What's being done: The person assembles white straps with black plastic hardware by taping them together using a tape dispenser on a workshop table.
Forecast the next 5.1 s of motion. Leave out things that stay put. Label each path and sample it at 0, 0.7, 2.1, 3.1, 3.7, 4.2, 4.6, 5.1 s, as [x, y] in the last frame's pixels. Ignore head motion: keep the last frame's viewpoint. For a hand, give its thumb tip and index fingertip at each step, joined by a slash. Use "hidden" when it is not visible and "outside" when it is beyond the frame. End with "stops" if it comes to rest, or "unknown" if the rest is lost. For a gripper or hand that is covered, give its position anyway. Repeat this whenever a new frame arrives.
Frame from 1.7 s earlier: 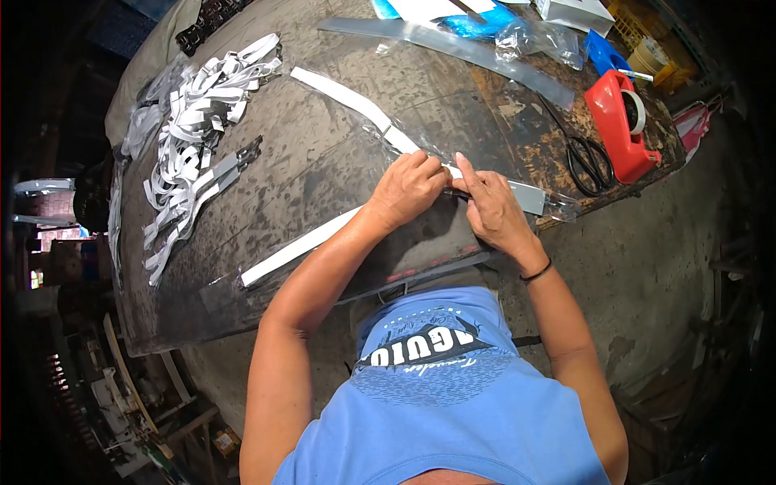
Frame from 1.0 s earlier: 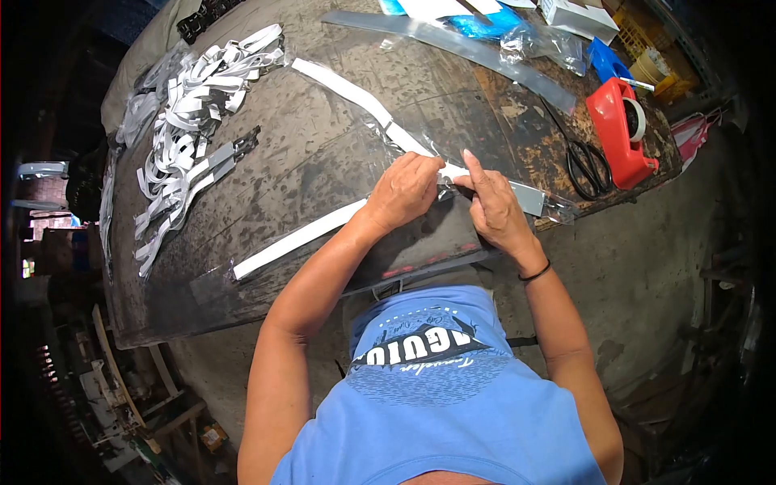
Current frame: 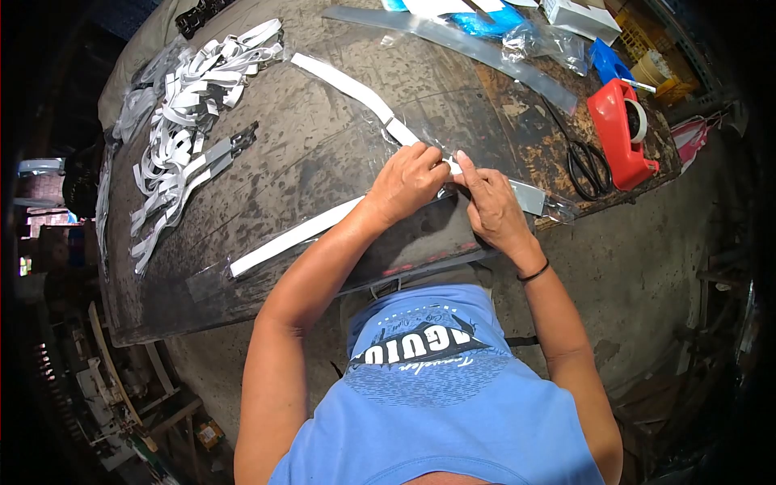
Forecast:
left hand: [441, 178]/[437, 177] [437, 188]/[446, 172] [433, 186]/[446, 172] [433, 185]/[445, 172] [452, 205]/[456, 171] [393, 172]/[395, 146] [428, 195]/[431, 168] [424, 192]/[421, 162]
right hand: [478, 197]/[460, 153] [484, 160]/[483, 154] [454, 171]/[459, 168] [460, 161]/[475, 145] [488, 144]/[494, 143] [676, 169]/[672, 163] [666, 155]/[663, 159] [651, 147]/[652, 148]

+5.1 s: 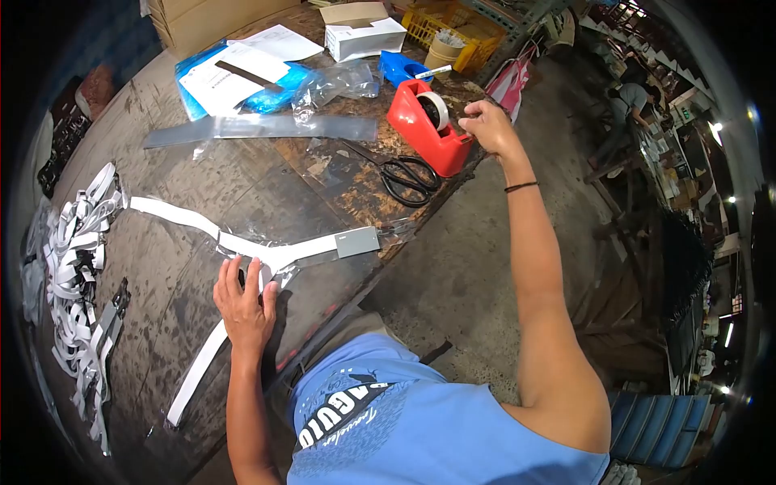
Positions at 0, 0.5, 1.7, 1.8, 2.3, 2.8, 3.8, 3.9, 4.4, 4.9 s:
left hand: [270, 285]/[255, 261] [267, 283]/[250, 260] [278, 279]/[280, 278] [289, 283]/[290, 282] [277, 283]/[280, 282] [255, 291]/[242, 274] [261, 295]/[253, 282] stops
right hand: [459, 122]/[461, 122] [469, 139]/[475, 128] [312, 261]/[297, 212] [307, 273]/[287, 224] [299, 258]/[292, 230] [278, 241]/[281, 237] [265, 260]/[268, 255] [264, 260]/[267, 255] [269, 256]/[270, 231] [268, 259]/[260, 196]

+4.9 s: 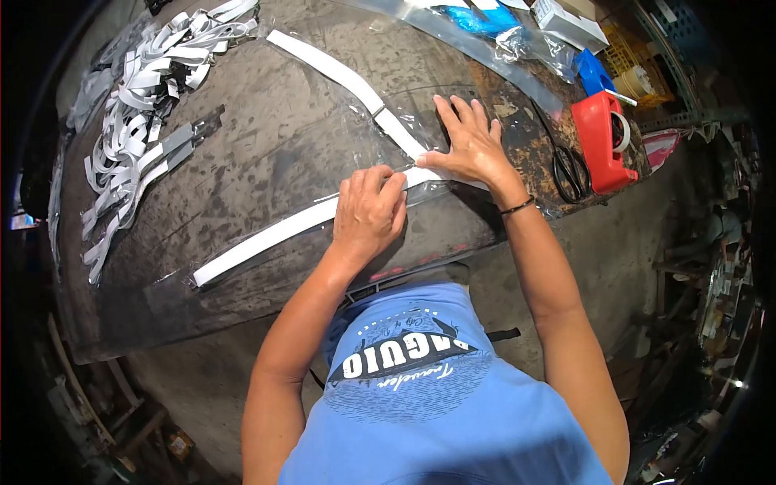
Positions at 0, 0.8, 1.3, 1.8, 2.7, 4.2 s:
white Y-shaped strap in clear plastic wrap: [428, 170] [431, 167] [428, 168] [428, 168] [364, 192] [382, 169]
left hand: [399, 197]/[404, 178] [291, 113]/[288, 91] [276, 50]/[303, 29] [262, 62]/[264, 53] [228, 269]/[223, 251] [337, 186]/[337, 166]
right hand: [420, 164]/[441, 101] [451, 166]/[461, 139] [435, 178]/[450, 151] [435, 177]/[449, 157] [434, 176]/[439, 162] [462, 188]/[471, 158]

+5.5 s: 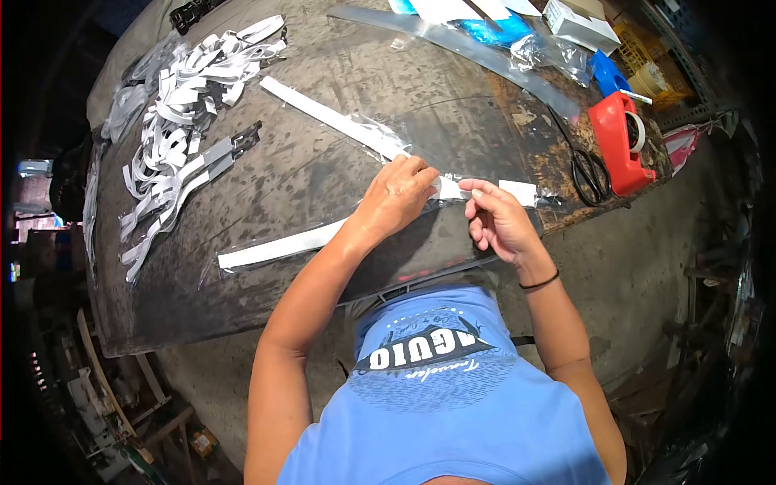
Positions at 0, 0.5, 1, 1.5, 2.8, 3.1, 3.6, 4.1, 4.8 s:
left hand: [430, 189]/[437, 176] [428, 188]/[429, 185] [432, 183]/[438, 173] [438, 175]/[437, 173] [429, 185]/[438, 170] [369, 141]/[368, 115] [436, 195]/[440, 167] [434, 188]/[437, 181] [435, 191]/[439, 185]
right hand: [475, 192]/[461, 188] [480, 181]/[454, 188] [486, 174]/[455, 183] [468, 190]/[462, 183] [444, 187]/[449, 184] [444, 187]/[449, 186] [446, 186]/[451, 184] [449, 183]/[450, 183] [456, 181]/[453, 174]

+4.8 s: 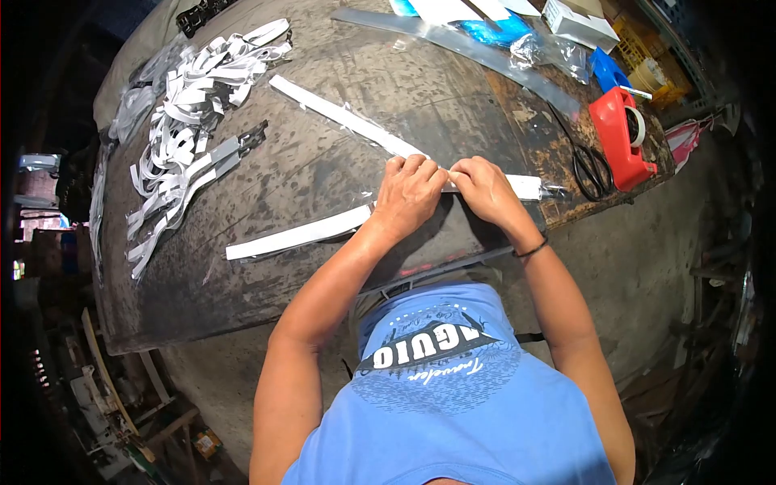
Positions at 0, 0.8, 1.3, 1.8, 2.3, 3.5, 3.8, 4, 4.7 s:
left hand: [437, 187]/[440, 180] [440, 187]/[442, 174] [441, 182]/[439, 175] [440, 181]/[437, 178] [440, 227]/[440, 199] [453, 214]/[442, 177] [454, 216]/[443, 176] [457, 223]/[446, 183] [457, 220]/[448, 181]
right hand: [457, 176]/[454, 170] [456, 174]/[457, 172] [457, 188]/[455, 172] [451, 183]/[455, 180] [448, 184]/[455, 183] [457, 180]/[462, 179] [454, 176]/[462, 175] [454, 179]/[462, 176] [664, 162]/[659, 172]

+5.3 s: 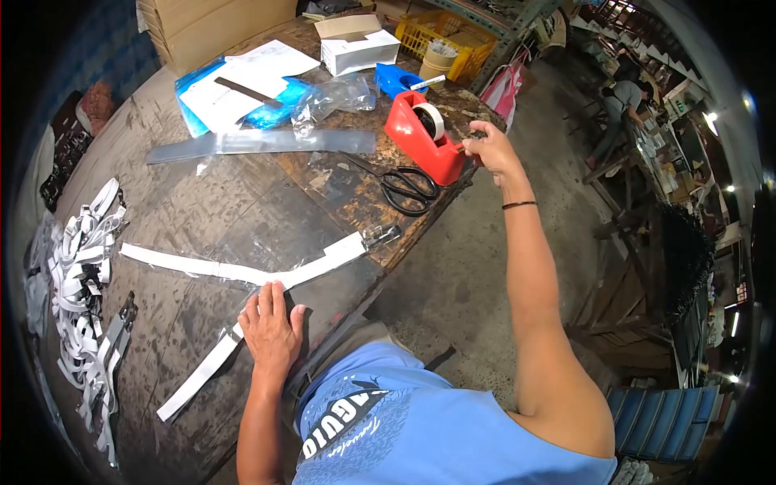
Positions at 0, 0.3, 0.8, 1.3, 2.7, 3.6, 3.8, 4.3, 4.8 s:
right hand: [463, 142]/[468, 126] [464, 151]/[470, 138] [468, 155]/[479, 125] [283, 317]/[255, 279] [294, 270]/[298, 263] [293, 278]/[289, 272] [294, 278]/[290, 272] [292, 278]/[291, 273] [285, 263]/[286, 244]

